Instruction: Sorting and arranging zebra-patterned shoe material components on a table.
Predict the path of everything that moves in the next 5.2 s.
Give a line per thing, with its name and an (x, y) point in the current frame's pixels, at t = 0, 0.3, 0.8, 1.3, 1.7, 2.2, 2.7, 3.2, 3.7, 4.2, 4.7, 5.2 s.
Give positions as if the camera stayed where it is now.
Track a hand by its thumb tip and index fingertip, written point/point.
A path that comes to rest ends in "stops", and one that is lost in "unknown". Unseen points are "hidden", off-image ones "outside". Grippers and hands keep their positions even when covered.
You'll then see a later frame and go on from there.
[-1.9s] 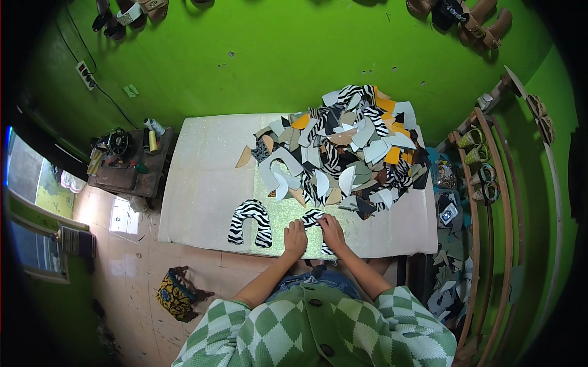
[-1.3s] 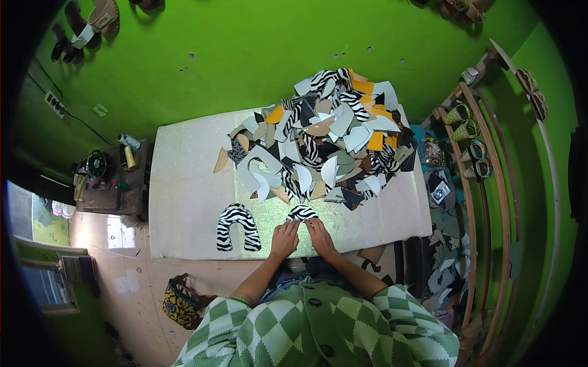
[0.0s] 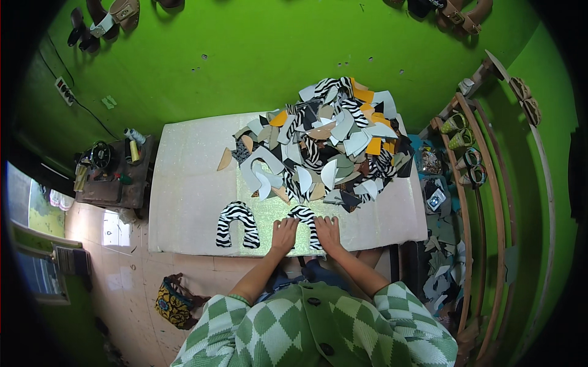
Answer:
zebra-print U-shaped piece: (313, 233) (315, 233) (311, 231) (315, 233) (314, 235) (298, 225) (300, 223) (299, 224) (300, 224) (296, 224) (314, 232) (296, 229)
zebra-print half-moon piece: (301, 212) (302, 212) (300, 211) (302, 212) (301, 212) (298, 213) (300, 211) (300, 212) (300, 212) (297, 212) (300, 212) (278, 209)
left hand: (293, 230)/(297, 219) (290, 235)/(292, 222) (288, 233)/(289, 220) (288, 225)/(286, 217) (288, 223)/(283, 218) (289, 226)/(283, 220) (289, 225)/(284, 218) (290, 223)/(283, 220) (289, 222)/(284, 222) (286, 221)/(282, 221) (288, 222)/(284, 221) (267, 219)/(264, 218)
right hand: (318, 227)/(316, 219) (322, 227)/(319, 219) (318, 228)/(314, 218) (318, 219)/(318, 212) (314, 224)/(319, 215) (306, 228)/(299, 218) (305, 230)/(298, 219) (308, 231)/(303, 219) (310, 231)/(301, 219) (302, 226)/(296, 219) (326, 226)/(320, 219) (293, 215)/(293, 217)

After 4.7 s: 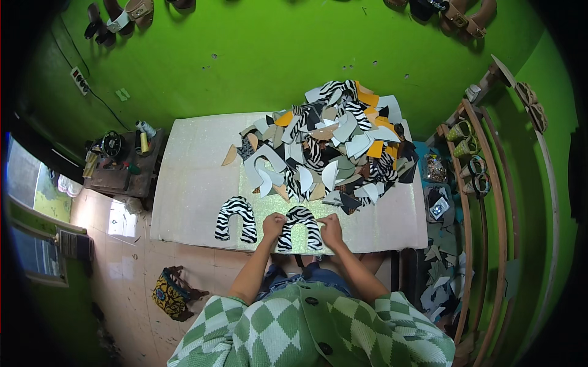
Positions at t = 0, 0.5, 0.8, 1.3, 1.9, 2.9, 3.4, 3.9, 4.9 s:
zebra-print U-shaped piece: (312, 232) (289, 231) (263, 227) (244, 225) (240, 226) (231, 229) (233, 230) (239, 229) (243, 213)
zebra-print half-moon piece: (300, 212) (277, 207) (255, 202) (241, 202) (242, 203) (239, 202) stops
left hand: (286, 221)/(283, 220) (266, 217)/(263, 216) (244, 213)/(243, 210) (228, 209)/(229, 208) (230, 212)/(228, 209) (241, 224)/(237, 208) (239, 226)/(236, 211) (237, 225)/(236, 212) (329, 114)/(325, 105)
right hand: (324, 227)/(319, 220) (291, 214)/(291, 216) (268, 209)/(270, 210) (254, 209)/(258, 210) (258, 211)/(260, 210) (250, 223)/(245, 209) (254, 226)/(248, 213) (258, 225)/(250, 214) (356, 120)/(363, 107)

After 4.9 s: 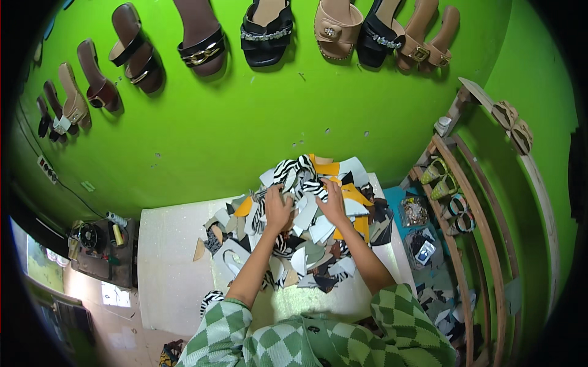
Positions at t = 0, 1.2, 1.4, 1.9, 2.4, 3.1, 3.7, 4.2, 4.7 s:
zebra-print U-shaped piece: (296, 172) (307, 195) (300, 236) (279, 293) (278, 297) (275, 300) stops
zebra-print U-shaped piece: (301, 165) (327, 164) (321, 209) (303, 278) (302, 279) (319, 290) stops
left hand: (288, 198)/(282, 188) (292, 197)/(303, 201) (285, 241)/(298, 248) (271, 301)/(270, 295) (266, 308)/(261, 305) (269, 308)/(267, 295) (266, 299)/(263, 288) (273, 279)/(265, 278) (276, 275)/(268, 274)
right hand: (318, 197)/(323, 181) (325, 187)/(324, 184) (318, 229)/(318, 225) (297, 287)/(295, 283) (303, 290)/(309, 293) (288, 298)/(281, 295) (277, 289)/(274, 277) (281, 273)/(279, 266) (288, 270)/(287, 265)

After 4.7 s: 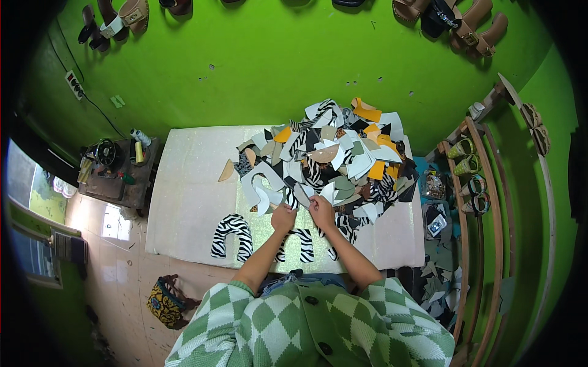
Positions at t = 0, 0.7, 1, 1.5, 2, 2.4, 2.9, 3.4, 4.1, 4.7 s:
zebra-print half-moon piece: (291, 200) (283, 215) (272, 221) (269, 219) (271, 212) (287, 219) (293, 224) stops
zebra-print half-moon piece with grey backing: (301, 195) (292, 208) (291, 212) (284, 213) (292, 197) (288, 195) stops
left hand: (297, 210)/(288, 209) (273, 218)/(272, 212) (264, 225)/(262, 220) (261, 223)/(257, 219) (261, 217)/(259, 213) (276, 222)/(275, 217) (281, 227)/(280, 224) (280, 228)/(276, 223) (280, 229)/(276, 225) (284, 241)/(285, 231)
right hand: (313, 205)/(312, 199) (303, 215)/(299, 211) (295, 214)/(295, 211) (295, 219)/(295, 217) (303, 200)/(302, 196) (298, 213)/(304, 199) (303, 229)/(307, 225) (304, 229)/(310, 227) (305, 231)/(308, 227) (305, 241)/(304, 230)

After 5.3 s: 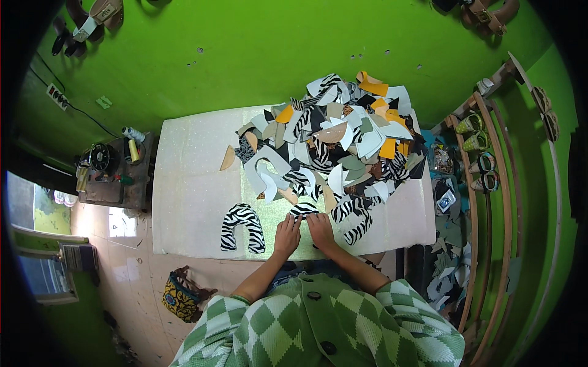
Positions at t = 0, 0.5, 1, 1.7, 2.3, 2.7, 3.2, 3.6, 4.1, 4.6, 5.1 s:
zebra-print U-shaped piece: (303, 219) (304, 218) (307, 217) (306, 218) (305, 215) (305, 215) (305, 216) (306, 216) (269, 211) (246, 217) (252, 215)
zebra-print half-moon piece: (303, 209) (304, 208) (305, 207) (305, 208) (306, 206) (305, 207) (304, 207) (305, 208) (269, 202) (245, 207) (249, 206)
left hand: (299, 231)/(300, 216) (298, 231)/(300, 215) (298, 231)/(299, 215) (297, 232)/(298, 216) (298, 227)/(301, 212) (288, 224)/(290, 213) (292, 218)/(286, 212) (295, 218)/(288, 211) (254, 214)/(252, 210) (231, 222)/(227, 218) (234, 223)/(228, 219)
right hand: (312, 228)/(309, 215) (314, 229)/(308, 217) (321, 228)/(318, 216) (319, 228)/(317, 216) (313, 224)/(308, 213) (326, 217)/(324, 209) (317, 219)/(325, 211) (318, 215)/(320, 217) (284, 210)/(284, 211) (257, 214)/(261, 212) (263, 216)/(267, 211)

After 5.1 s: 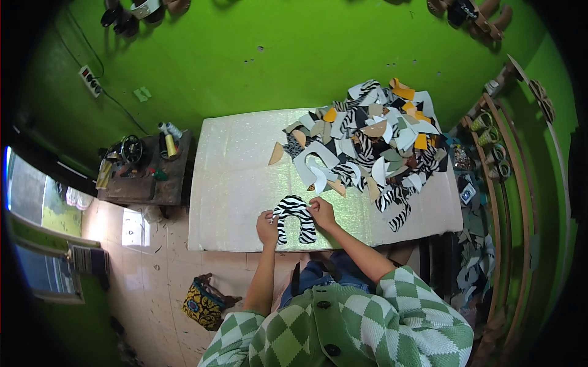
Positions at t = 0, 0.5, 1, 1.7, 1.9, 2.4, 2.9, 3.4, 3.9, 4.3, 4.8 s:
zebra-print U-shaped piece: (398, 201) (392, 197) (390, 204) (348, 209) stops
zebra-print half-moon piece with grey backing: (344, 172) (344, 172) (344, 172) (344, 172) (344, 172) (342, 171) (342, 173) (352, 168) (347, 201) stops
left hand: (277, 218)/(271, 214) (307, 214)/(300, 205) (347, 215)/(342, 206) (334, 225)/(330, 213) (332, 230)/(329, 215) (331, 226)/(326, 214) (338, 218)/(333, 207) (336, 214)/(331, 205) (334, 203)/(334, 202) (335, 211)/(333, 208) (332, 207)/(332, 207)
right hand: (308, 209)/(312, 204) (394, 206)/(402, 199) (395, 212)/(401, 205) (354, 214)/(354, 204) (351, 197)/(355, 186) (349, 181)/(353, 174) (348, 190)/(354, 173) (359, 181)/(365, 171) (353, 207)/(353, 203) (356, 206)/(357, 201) (355, 203)/(354, 204)

